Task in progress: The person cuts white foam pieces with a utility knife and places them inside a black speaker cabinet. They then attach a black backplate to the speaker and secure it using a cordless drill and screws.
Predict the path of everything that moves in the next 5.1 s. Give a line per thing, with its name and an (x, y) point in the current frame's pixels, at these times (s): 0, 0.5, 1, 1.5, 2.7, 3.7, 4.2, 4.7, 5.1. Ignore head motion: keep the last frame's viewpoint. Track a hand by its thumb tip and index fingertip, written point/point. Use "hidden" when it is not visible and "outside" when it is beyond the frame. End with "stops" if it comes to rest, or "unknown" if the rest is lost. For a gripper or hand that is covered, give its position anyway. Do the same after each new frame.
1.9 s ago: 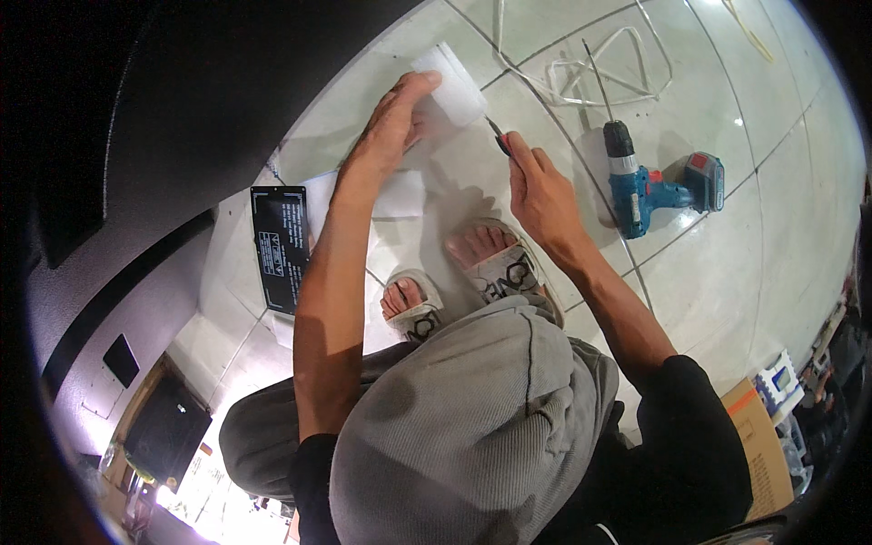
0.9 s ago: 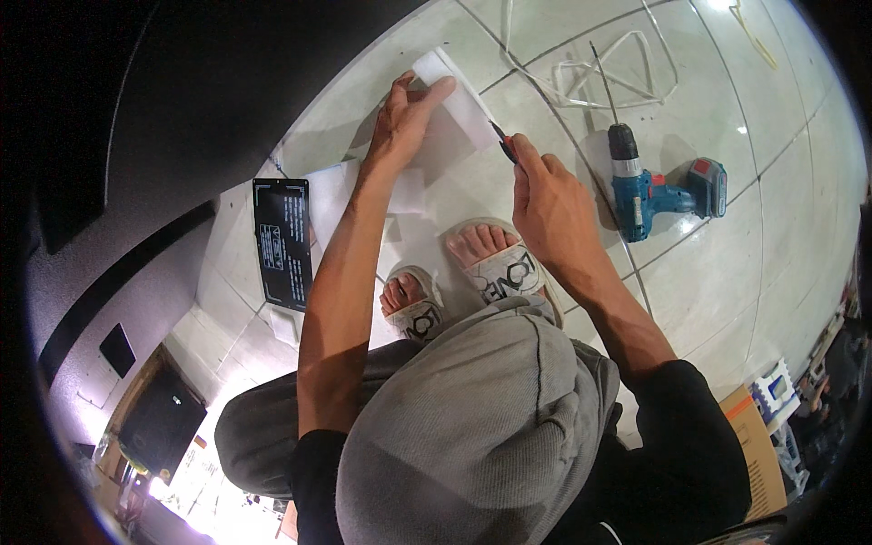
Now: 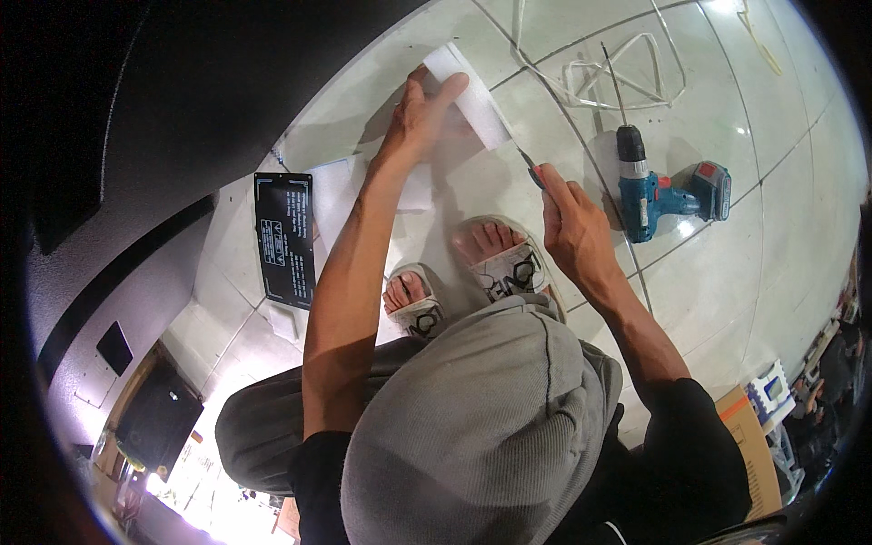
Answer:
long white foam piece: (469, 95) (470, 96) (477, 99) (473, 94) (456, 82) outside hidden hidden hidden
red-handled knife: (535, 173) (531, 165) (528, 162) (534, 150) (525, 158) hidden hidden hidden (523, 171)
left hand: (459, 82)/(425, 76) (458, 82)/(426, 75) (502, 163)/(455, 54) (453, 80)/(449, 70) (437, 70)/(446, 76) (384, 121)/(434, 54) unknown
right hand: (545, 197)/(541, 165) (542, 189)/(538, 162) (538, 186)/(534, 155) (550, 188)/(543, 146) (535, 177)/(530, 150) outside unknown

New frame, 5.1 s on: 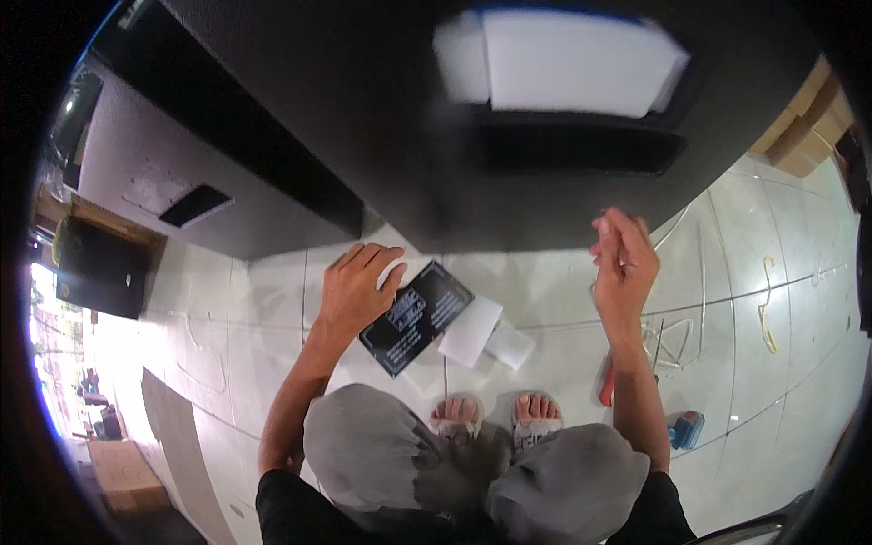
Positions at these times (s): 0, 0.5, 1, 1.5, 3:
black backplate with white text: (416, 317) (426, 315) (447, 298) (586, 92) (563, 72)
left hand: (402, 272)/(399, 254) (402, 319)/(388, 305) (403, 290)/(402, 287) (566, 198)/(624, 84) (530, 139)/(571, 45)
right hand: (600, 223)/(607, 208) (526, 319)/(524, 317) (490, 324)/(480, 326) (632, 155)/(600, 165) (677, 104)/(634, 134)

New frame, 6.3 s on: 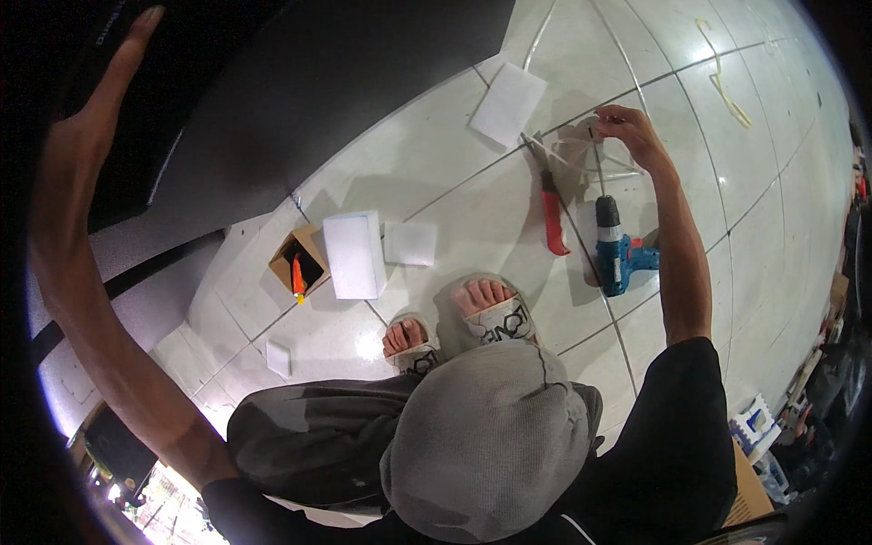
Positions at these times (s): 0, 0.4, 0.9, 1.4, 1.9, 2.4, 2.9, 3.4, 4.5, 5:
blue cordless drill: (620, 255) (620, 255) (620, 255) (624, 254) (630, 289) (681, 261) (711, 295) (724, 336) (712, 394) (703, 375)
right hand: (599, 123)/(595, 114) (581, 119)/(581, 110) (575, 125)/(580, 114) (642, 266)/(632, 235) (603, 296)/(625, 264) (591, 264)/(636, 213) (689, 262)/(621, 227) (628, 292)/(708, 219) (630, 338)/(680, 288) (629, 328)/(679, 277)

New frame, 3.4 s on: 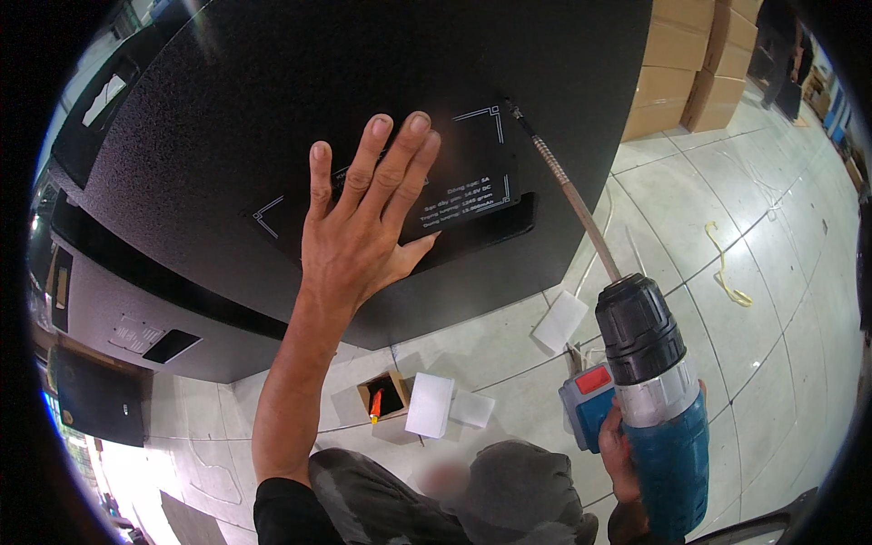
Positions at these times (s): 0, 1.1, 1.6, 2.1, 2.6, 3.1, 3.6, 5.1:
black backplate with white text: (395, 187) (399, 185) (398, 187) (401, 185) (392, 184) (354, 211) (388, 196) (394, 191)
blue cordless drill: (654, 416) (650, 447) (648, 443) (651, 445) (685, 411) (697, 373) (692, 381) (614, 400)
left hand: (435, 240)/(441, 147) (422, 241)/(424, 157) (422, 241)/(426, 158) (428, 227)/(430, 153) (403, 202)/(390, 141) (285, 221)/(153, 214) (327, 223)/(280, 197) (327, 265)/(278, 200)
right hand: (610, 414)/(663, 375) (613, 443)/(642, 412) (614, 441)/(644, 409) (618, 438)/(650, 408) (645, 428)/(672, 398) (659, 381)/(683, 346) (652, 387)/(680, 351) (588, 416)/(614, 383)

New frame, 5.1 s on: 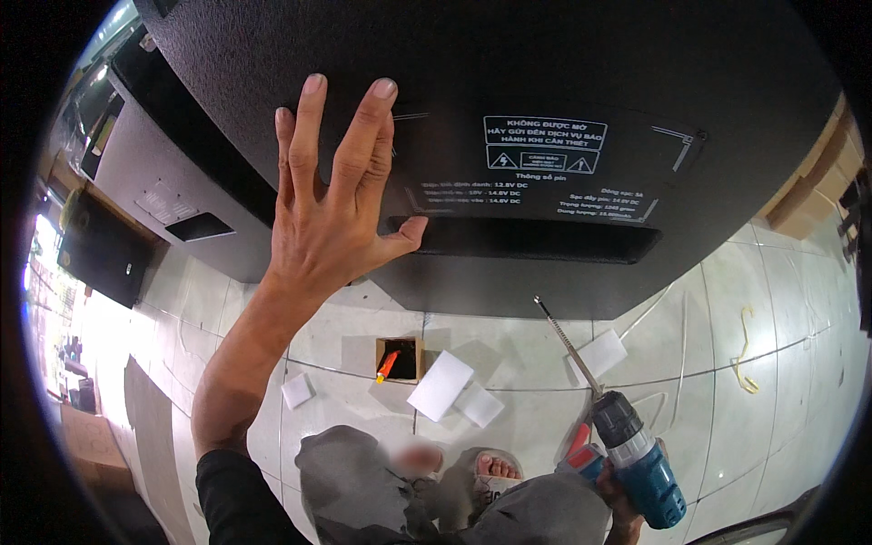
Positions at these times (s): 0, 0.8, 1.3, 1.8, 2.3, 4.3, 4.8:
black backplate with white text: (542, 166) (550, 162) (569, 167) (547, 174) (547, 174) (547, 174) (539, 162)
blue cordless drill: (632, 461) (599, 449) (584, 523) outside (528, 515) (531, 493) (531, 493)
left hand: (419, 210)/(402, 117) (422, 214)/(406, 137) (445, 206)/(442, 149) (428, 267)/(421, 216) (427, 365)/(428, 365) (411, 363)/(416, 359) (420, 248)/(443, 237)
right hand: (596, 463)/(634, 442) (560, 473)/(579, 458) (555, 511)/(562, 506) outside/(541, 544) (503, 512)/(533, 504) (529, 238)/(530, 238) (440, 187)/(472, 195)

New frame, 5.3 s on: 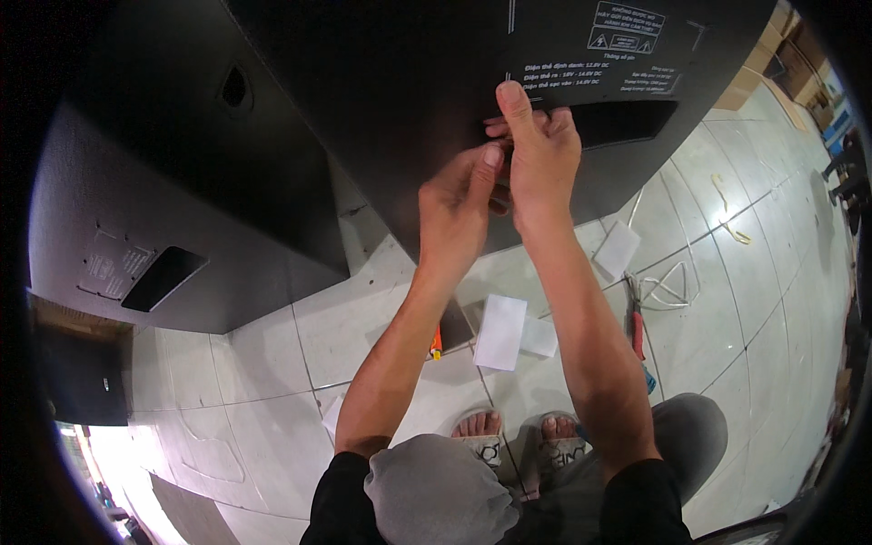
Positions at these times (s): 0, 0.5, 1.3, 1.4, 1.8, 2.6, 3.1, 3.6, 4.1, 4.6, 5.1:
black backplate with white text: (617, 48) (617, 52) (606, 52) (609, 51) (611, 52) (615, 54) (619, 52) (610, 52) (603, 62) (582, 89) (580, 80)
left hand: (493, 150)/(504, 152) (490, 112)/(507, 137) (473, 102)/(458, 108) (471, 88)/(453, 94) (477, 54)/(461, 32) (482, 131)/(500, 31) (498, 119)/(489, 74) (481, 120)/(490, 45) (477, 90)/outside (443, 63)/outside (446, 60)/outside
right hand: (508, 83)/(516, 104) (502, 90)/(519, 107) (512, 89)/(523, 104) (505, 92)/(524, 105) (501, 94)/(521, 108) (527, 82)/(522, 107) (519, 68)/(528, 112) (514, 63)/(529, 110) (510, 58)/(535, 91) (487, 105)/(521, 92) (474, 108)/(516, 91)

